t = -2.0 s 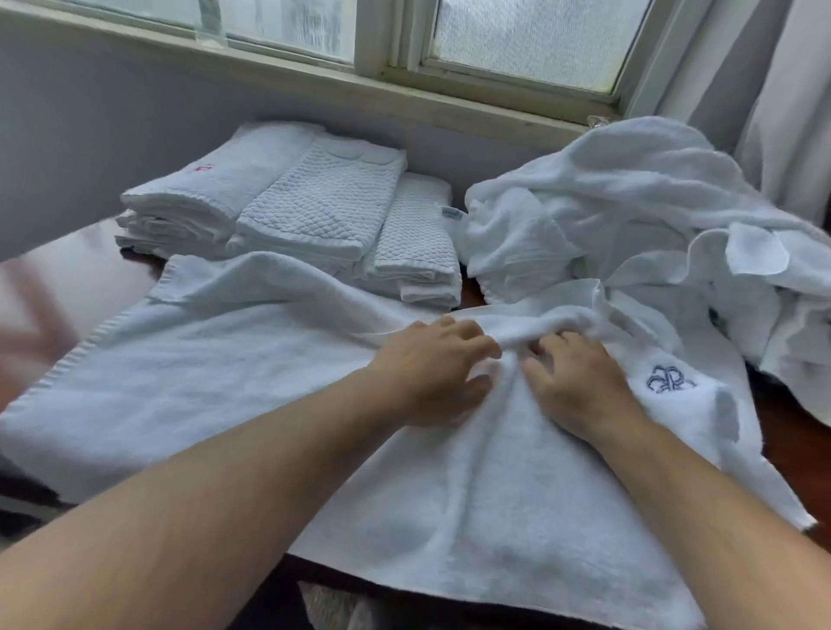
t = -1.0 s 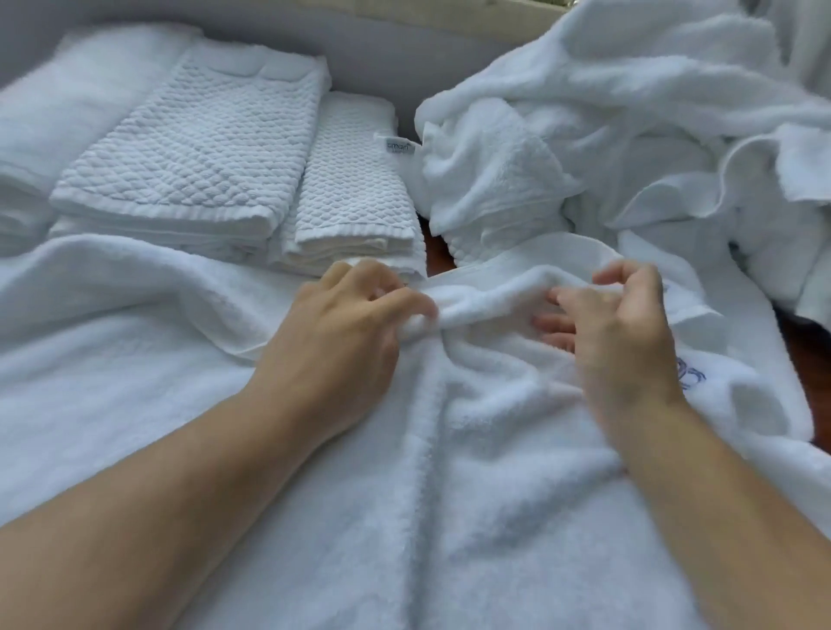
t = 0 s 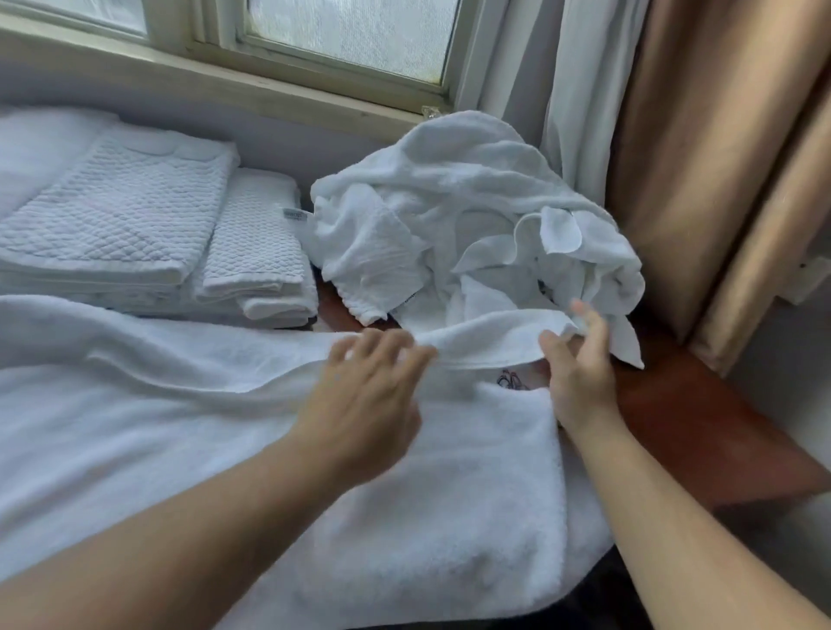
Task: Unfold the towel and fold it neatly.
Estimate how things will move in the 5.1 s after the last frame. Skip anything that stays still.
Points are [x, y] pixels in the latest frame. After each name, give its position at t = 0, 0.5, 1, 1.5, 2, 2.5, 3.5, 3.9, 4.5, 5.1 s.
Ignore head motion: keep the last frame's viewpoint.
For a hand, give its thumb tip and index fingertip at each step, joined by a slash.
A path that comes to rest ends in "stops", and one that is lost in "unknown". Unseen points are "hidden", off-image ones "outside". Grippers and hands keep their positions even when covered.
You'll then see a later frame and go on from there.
white towel with blue flower logo: [312, 455] [332, 451] [320, 454] [321, 459] [319, 457] [350, 464] [202, 490] [82, 498] [76, 480] [73, 487]
left hand: [416, 404]/[432, 352] [475, 445]/[462, 377] [464, 439]/[458, 376] [463, 443]/[459, 379] [375, 390]/[381, 337] [400, 420]/[426, 372] [68, 422]/[78, 364] outside outside outside
right hand: [545, 334]/[562, 308] [575, 363]/[575, 409] [532, 379]/[551, 422] [589, 338]/[600, 359] [525, 340]/[515, 361] [602, 379]/[592, 405] [195, 404]/[225, 365] [98, 395]/[107, 388] [163, 394]/[121, 353] [85, 465]/[57, 465]

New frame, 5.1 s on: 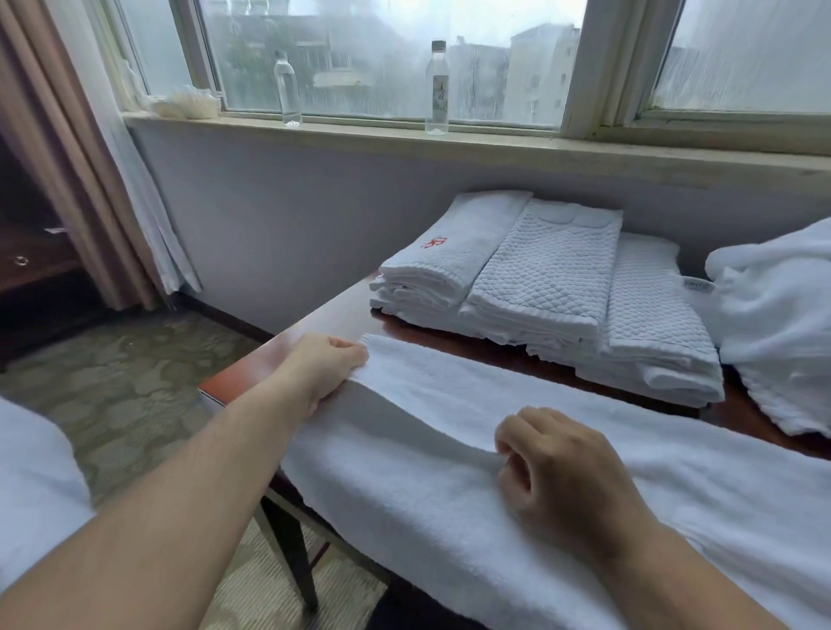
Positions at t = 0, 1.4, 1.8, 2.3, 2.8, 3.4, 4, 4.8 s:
white towel with blue flower logo: [506, 481] [653, 539] [653, 542] [733, 581] [722, 601] [733, 507] [719, 505] [635, 475]
left hand: [364, 360]/[366, 364] [618, 456]/[616, 404] outside outside outside outside [720, 476]/[736, 430] [406, 387]/[416, 388]
right hand: [524, 470]/[517, 463] [799, 506]/[818, 470] outside outside outside outside outside [526, 435]/[541, 435]

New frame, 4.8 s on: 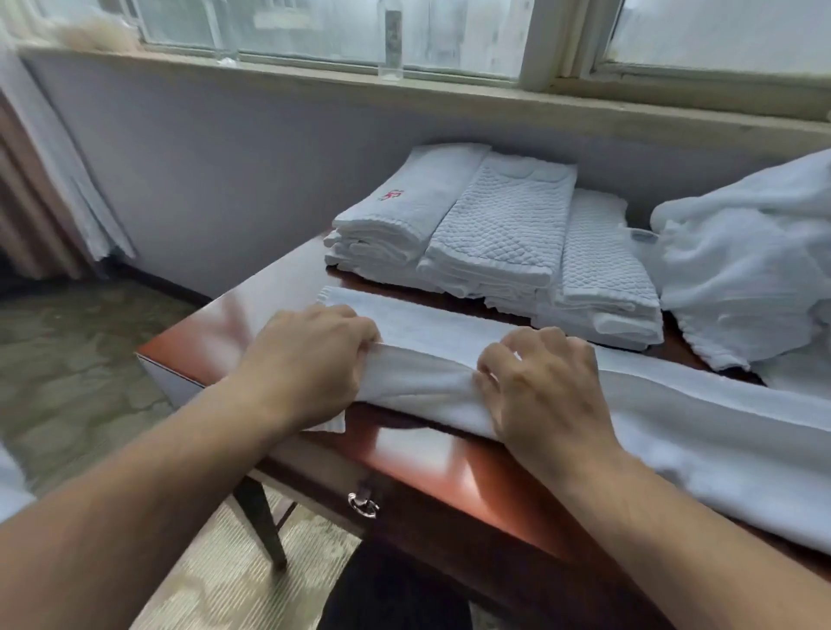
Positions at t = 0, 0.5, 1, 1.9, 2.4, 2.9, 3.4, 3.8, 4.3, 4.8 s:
white towel with blue flower logo: [584, 409] [520, 373] [549, 383] [598, 403] [616, 411] [607, 427] [647, 432] [531, 395] [484, 372] [409, 356]
left hand: [365, 338]/[376, 340] [354, 284]/[380, 265] [420, 361]/[418, 316] [572, 346]/[570, 318] [730, 473]/[716, 402] [737, 485]/[710, 409] [717, 456]/[716, 434] [524, 291]/[531, 345] [450, 310]/[453, 324] [270, 286]/[271, 294]
right hand: [485, 380]/[499, 379] [487, 319]/[500, 335] [545, 331]/[570, 336] [714, 392]/[729, 385] outside outside outside [577, 388]/[563, 382] [544, 416]/[534, 379] [421, 363]/[413, 359]

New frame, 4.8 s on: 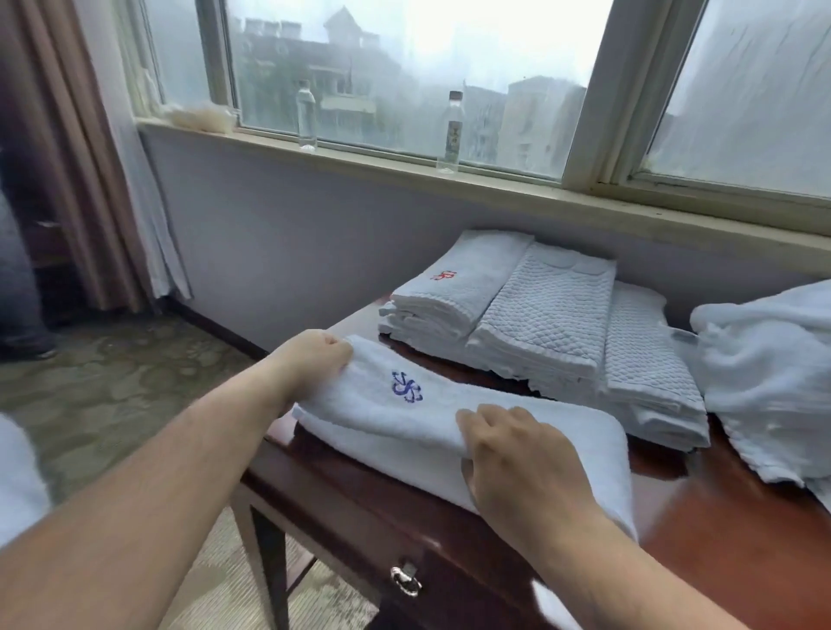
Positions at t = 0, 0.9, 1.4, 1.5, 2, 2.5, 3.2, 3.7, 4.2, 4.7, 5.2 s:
white towel with blue flower logo: [461, 435] [466, 444] [482, 464] [491, 475] [534, 522] [636, 486] [665, 343] [658, 342] [653, 343] [653, 328] [671, 331]
left hand: [338, 354]/[340, 363] [484, 421]/[475, 384] [504, 447]/[488, 400] [509, 452]/[491, 405] [504, 464]/[509, 438] [558, 482]/[529, 470] [634, 318]/[623, 338] [626, 317]/[611, 285] [604, 319]/[611, 302] [601, 323]/[609, 322] [696, 415]/[686, 380]
right hand: [475, 445]/[466, 440] [528, 432]/[527, 413] [647, 450]/[589, 455] [659, 474]/[586, 462] [599, 508]/[611, 492] [737, 436]/[740, 392] [697, 294]/[688, 288] [670, 299]/[673, 303] [629, 284]/[625, 277] [663, 318]/[661, 336] outside

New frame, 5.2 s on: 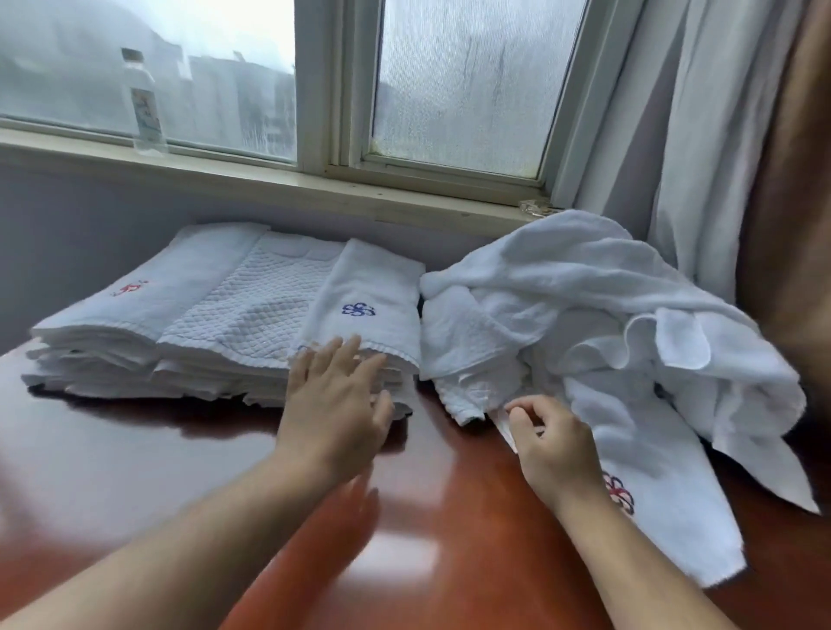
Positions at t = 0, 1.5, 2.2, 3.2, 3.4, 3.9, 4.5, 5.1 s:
white towel with purple flower logo: [610, 286] [572, 314] [560, 340] [562, 352] [565, 364] [551, 403] [539, 450] [484, 520]
left hand: [386, 388]/[384, 354] [486, 361]/[503, 342] [471, 349]/[497, 336] [516, 363]/[481, 335] [468, 344]/[471, 290] [432, 457]/[449, 428] [350, 490]/[368, 496] [382, 535]/[341, 552]
right hand: [516, 415]/[502, 417] [611, 338]/[590, 369] [572, 353]/[614, 318] [573, 344]/[563, 341] [565, 347]/[545, 352] [552, 369]/[537, 399] [602, 465]/[624, 503] [616, 492]/[617, 479]

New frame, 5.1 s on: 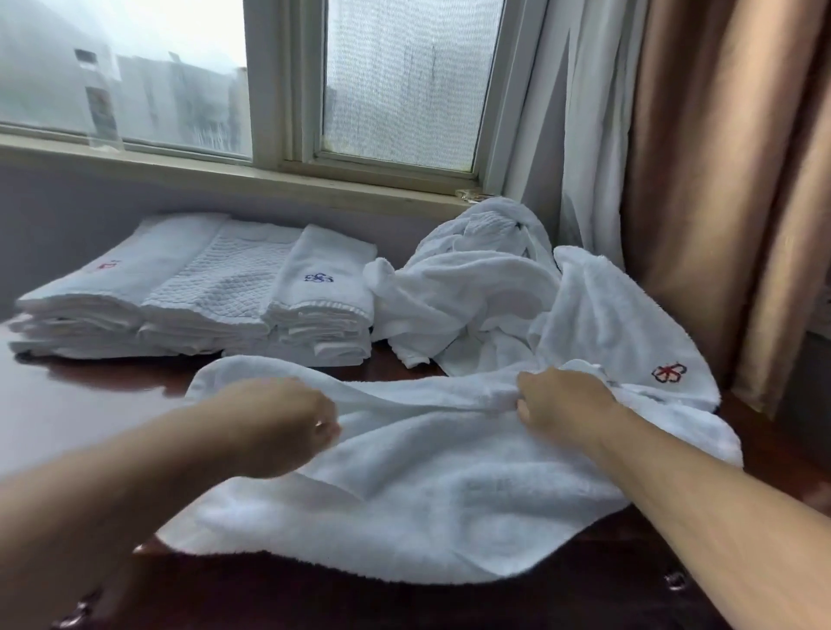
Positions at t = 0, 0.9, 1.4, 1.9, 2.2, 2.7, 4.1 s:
white towel with purple flower logo: [441, 468] [385, 470] [359, 480] [405, 477] [434, 461] [464, 432] [475, 476]
left hand: [345, 421]/[314, 441] [299, 480]/[281, 408] [310, 421]/[304, 391] [400, 393]/[392, 340] [430, 364]/[426, 349] [438, 355]/[424, 364] [478, 403]/[493, 404]
right hand: [524, 394]/[527, 388] [514, 370]/[511, 329] [481, 394]/[498, 385] [515, 316]/[524, 355] [512, 337]/[524, 367] [533, 323]/[521, 342] [601, 330]/[599, 327]

